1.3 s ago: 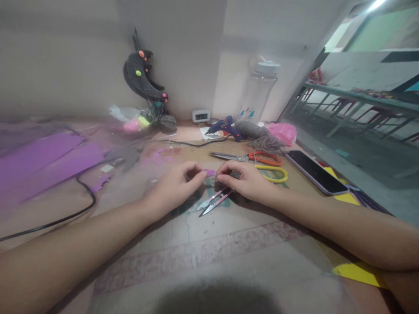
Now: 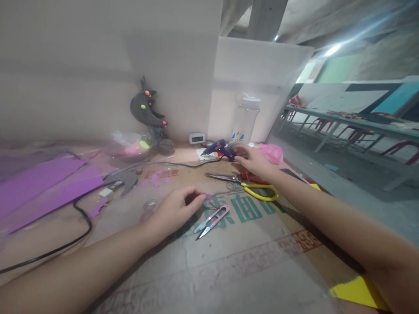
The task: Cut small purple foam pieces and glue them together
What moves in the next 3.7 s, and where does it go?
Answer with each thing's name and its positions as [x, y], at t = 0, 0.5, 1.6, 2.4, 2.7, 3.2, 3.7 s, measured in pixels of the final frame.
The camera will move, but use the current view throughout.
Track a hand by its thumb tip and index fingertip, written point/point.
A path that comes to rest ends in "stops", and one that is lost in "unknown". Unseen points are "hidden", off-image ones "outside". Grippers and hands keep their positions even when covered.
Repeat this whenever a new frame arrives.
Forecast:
small purple foam piece with yarn: [208, 197] [209, 197] [200, 188] stops
blue hot glue gun: [219, 148] [217, 148] [235, 190] stops
left hand: [206, 195]/[204, 205] [206, 196]/[204, 205] [200, 186]/[196, 196] stops
right hand: [235, 157]/[232, 149] [219, 157]/[220, 149] [229, 196]/[235, 198] [227, 197]/[238, 198] stops

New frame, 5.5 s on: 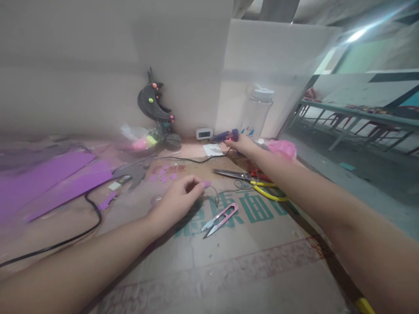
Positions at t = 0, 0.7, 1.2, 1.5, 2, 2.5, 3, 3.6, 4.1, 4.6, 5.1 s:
blue hot glue gun: [226, 137] [223, 142] [223, 142] [223, 142] [224, 139] [215, 137] [212, 140] [212, 149] [214, 135] [212, 141] [211, 144]
left hand: [206, 183]/[201, 193] [207, 182]/[203, 192] [206, 180]/[203, 189] [207, 182]/[204, 191] [209, 183]/[205, 192] [211, 185]/[207, 195] [210, 184]/[208, 194] [206, 183]/[205, 191] [206, 182]/[205, 191] [207, 183]/[205, 192] [205, 180]/[206, 185]
right hand: [226, 143]/[227, 141] [231, 161]/[232, 161] [216, 198]/[220, 184] [216, 204]/[214, 186] [227, 151]/[229, 144] [212, 145]/[214, 148] [214, 147]/[214, 143] [215, 161]/[216, 156] [215, 146]/[215, 140] [220, 150]/[221, 144] [214, 199]/[215, 213]

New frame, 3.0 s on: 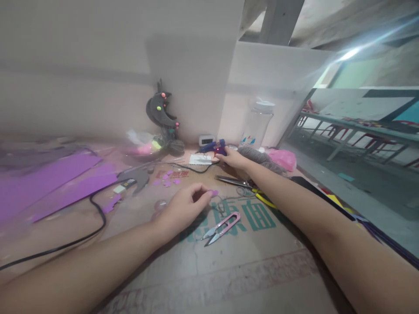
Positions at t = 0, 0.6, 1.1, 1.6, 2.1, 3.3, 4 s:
blue hot glue gun: [215, 147] [215, 157] [217, 143] [215, 149] [216, 152] stops
left hand: [214, 191]/[211, 200] [211, 190]/[209, 198] [210, 189]/[209, 198] [211, 190]/[209, 198] [210, 187]/[210, 192] [212, 191]/[210, 199] [211, 191]/[210, 199]
right hand: [217, 154]/[217, 150] [218, 169]/[219, 164] [218, 153]/[217, 148] [222, 157]/[224, 152] [219, 206]/[219, 220] [226, 184]/[235, 183] [219, 201]/[217, 186]

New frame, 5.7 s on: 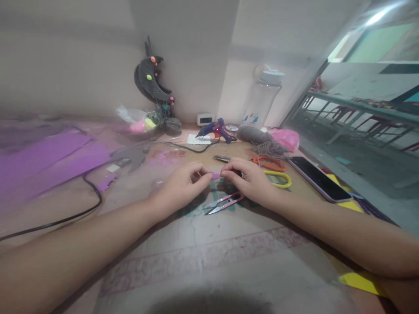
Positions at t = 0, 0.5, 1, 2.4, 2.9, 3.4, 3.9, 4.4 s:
left hand: [211, 175]/[210, 184] [219, 185]/[213, 193] [211, 169]/[211, 179] [213, 173]/[210, 180] [216, 177]/[213, 181] [215, 179]/[211, 186] stops

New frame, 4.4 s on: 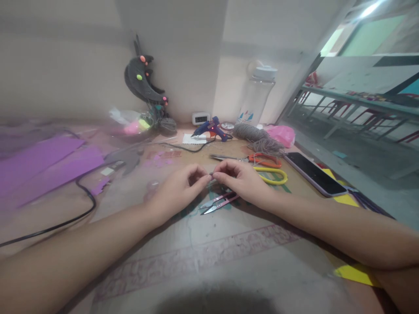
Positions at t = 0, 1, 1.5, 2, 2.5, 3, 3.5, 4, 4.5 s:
right hand: [213, 175]/[216, 178] [213, 176]/[216, 179] [212, 174]/[213, 174] [212, 177]/[214, 180] [221, 158]/[217, 162] [217, 166]/[219, 170] [215, 169]/[219, 173] [217, 172]/[212, 173] [212, 175]/[213, 175]

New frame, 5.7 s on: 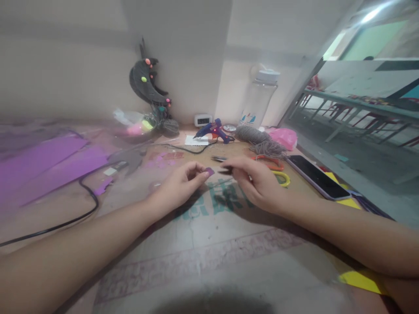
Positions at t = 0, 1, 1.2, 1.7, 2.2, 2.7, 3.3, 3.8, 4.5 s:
right hand: [231, 174]/[215, 172] [224, 173]/[214, 166] [222, 173]/[213, 167] [223, 173]/[213, 168] [223, 172]/[213, 167] [223, 172]/[214, 167] [222, 171]/[214, 168] [226, 169]/[215, 165] [222, 172]/[213, 168]

